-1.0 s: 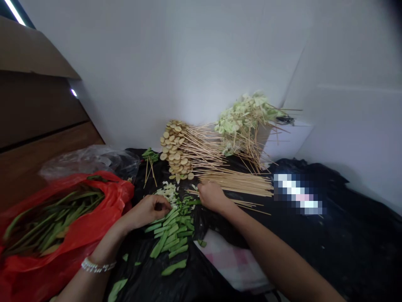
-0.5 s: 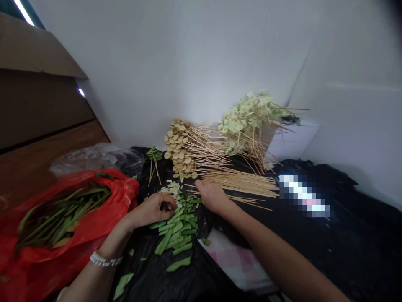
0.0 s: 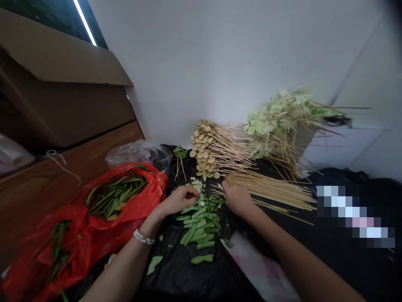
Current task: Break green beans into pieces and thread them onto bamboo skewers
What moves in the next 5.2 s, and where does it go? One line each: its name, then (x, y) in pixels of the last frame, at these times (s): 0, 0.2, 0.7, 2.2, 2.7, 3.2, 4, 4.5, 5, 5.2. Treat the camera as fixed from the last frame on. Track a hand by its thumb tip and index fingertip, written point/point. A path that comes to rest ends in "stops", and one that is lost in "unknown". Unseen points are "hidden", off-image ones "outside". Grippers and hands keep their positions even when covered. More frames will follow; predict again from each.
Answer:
bamboo skewer: (246, 199) (244, 198) (233, 196) (232, 197) (232, 198) (232, 199) (231, 201) (229, 203) (230, 198) (231, 198)
green bean piece: (195, 195) (194, 189) (193, 190) (195, 185) (196, 184) (197, 183) (197, 182) (203, 186) (207, 187) (207, 187)
left hand: (198, 199)/(200, 201) (199, 187)/(198, 190) (194, 186)/(196, 181) (196, 187)/(195, 181) (196, 187)/(196, 181) (198, 186)/(198, 181) (197, 186)/(196, 183) (203, 191)/(203, 190) (204, 201)/(203, 200) (201, 209)/(198, 209)
right hand: (229, 192)/(226, 189) (228, 190)/(224, 188) (220, 192)/(213, 187) (217, 195)/(210, 189) (218, 195)/(211, 189) (218, 195)/(210, 190) (218, 196)/(213, 197) (214, 196)/(212, 200) (217, 192)/(213, 193) (218, 192)/(215, 193)

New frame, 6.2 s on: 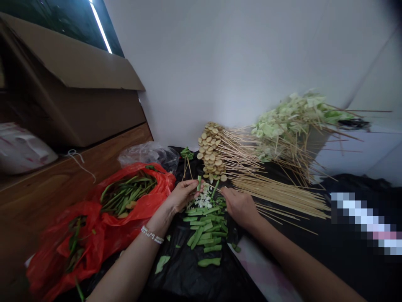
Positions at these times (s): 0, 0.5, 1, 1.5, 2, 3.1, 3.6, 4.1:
green bean piece: (199, 184) (201, 184) (201, 183) (204, 182) (202, 182) (208, 188) (213, 181) (213, 181)
left hand: (201, 183)/(203, 182) (202, 184)/(202, 183) (202, 185)/(201, 184) (204, 185)/(205, 184) (202, 185)/(202, 183) (208, 190)/(208, 191) (211, 195)/(210, 192) (213, 212)/(213, 209)

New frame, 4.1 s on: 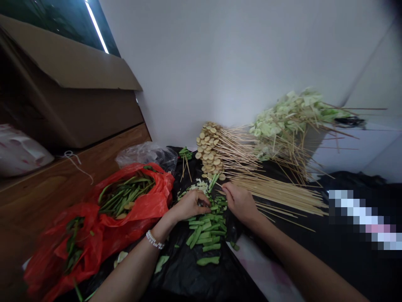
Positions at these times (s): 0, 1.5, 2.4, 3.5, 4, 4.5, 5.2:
green bean piece: (202, 204) (199, 178) (202, 181) (209, 181) (209, 181) (208, 182) (207, 186)
green bean piece: hidden (193, 212) (193, 212) (193, 212) (196, 202) (196, 181) (201, 182)
left hand: (211, 211)/(212, 208) (199, 182)/(198, 179) (201, 183)/(200, 181) (204, 209)/(203, 206) (203, 207)/(204, 205) (198, 182)/(197, 177) (201, 184)/(201, 179)

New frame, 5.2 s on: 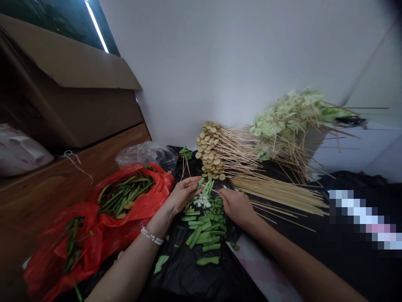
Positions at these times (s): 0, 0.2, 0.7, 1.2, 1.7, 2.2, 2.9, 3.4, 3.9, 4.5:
green bean piece: (192, 213) (192, 213) (192, 213) (192, 213) (192, 213) (192, 213) (192, 213) (192, 213) (192, 213) (194, 202)
left hand: (200, 184)/(201, 179) (199, 183)/(199, 178) (198, 184)/(199, 178) (198, 182)/(199, 180) (199, 184)/(200, 181) (201, 186)/(203, 183) (203, 188)/(203, 185) (205, 190)/(204, 188) (202, 208)/(200, 206) (200, 209)/(200, 206)

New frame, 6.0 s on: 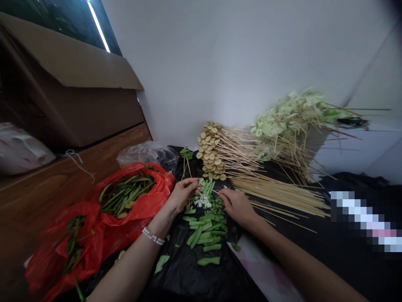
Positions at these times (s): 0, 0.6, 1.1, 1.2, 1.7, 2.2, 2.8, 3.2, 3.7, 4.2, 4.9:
green bean piece: (205, 186) (206, 185) (206, 184) (206, 184) (206, 184) (207, 185) (206, 187) (207, 182) (209, 179) (209, 179) (206, 185)
green bean piece: (190, 211) (190, 211) (190, 211) (190, 211) (190, 211) (190, 211) (190, 211) (190, 211) (191, 209) (193, 198) (199, 182)
left hand: (200, 182)/(200, 181) (201, 184)/(201, 182) (201, 184)/(200, 181) (200, 183)/(200, 180) (201, 184)/(200, 181) (202, 185)/(201, 182) (203, 188)/(202, 185) (206, 189)/(204, 185) (195, 212)/(197, 208) (201, 202)/(199, 200) (202, 184)/(197, 181)

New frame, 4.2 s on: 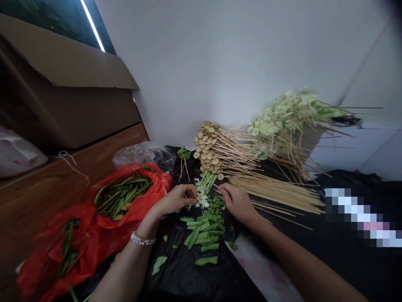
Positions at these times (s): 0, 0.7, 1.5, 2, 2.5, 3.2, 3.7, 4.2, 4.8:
bamboo skewer: (234, 197) (231, 201) (232, 202) (231, 203) (230, 203) (228, 201) (227, 199) (216, 180) (208, 184)
green bean piece: (212, 183) (209, 187) (209, 188) (208, 190) (207, 187) (206, 187) (205, 186) (202, 159) (193, 165)
green bean piece: (210, 181) (208, 186) (207, 187) (206, 189) (205, 186) (204, 186) (203, 184) (201, 156) (192, 163)
green bean piece: (208, 180) (205, 185) (206, 186) (205, 187) (203, 185) (202, 184) (201, 183) (199, 154) (190, 160)
green bean piece: (206, 179) (203, 185) (204, 185) (203, 187) (201, 184) (200, 183) (199, 181) (198, 153) (189, 158)
green bean piece: (204, 178) (201, 183) (201, 185) (201, 186) (199, 182) (198, 182) (197, 179) (197, 151) (187, 156)
green bean piece: (190, 199) (196, 182) (198, 183) (198, 185) (197, 181) (196, 181) (195, 178) (195, 149) (186, 153)
left hand: (198, 203)/(197, 200) (199, 184)/(195, 181) (198, 184)/(197, 182) (199, 187)/(197, 184) (199, 186)/(197, 184) (200, 186)/(199, 185) (200, 185)/(199, 186) (204, 189)/(207, 185) (217, 201)/(216, 198)
right hand: (222, 190)/(218, 193) (218, 194)/(215, 197) (219, 195)/(216, 198) (218, 196)/(215, 201) (217, 195)/(213, 199) (218, 196)/(214, 201) (217, 195)/(213, 199) (219, 189)/(214, 191) (212, 193)/(207, 193)

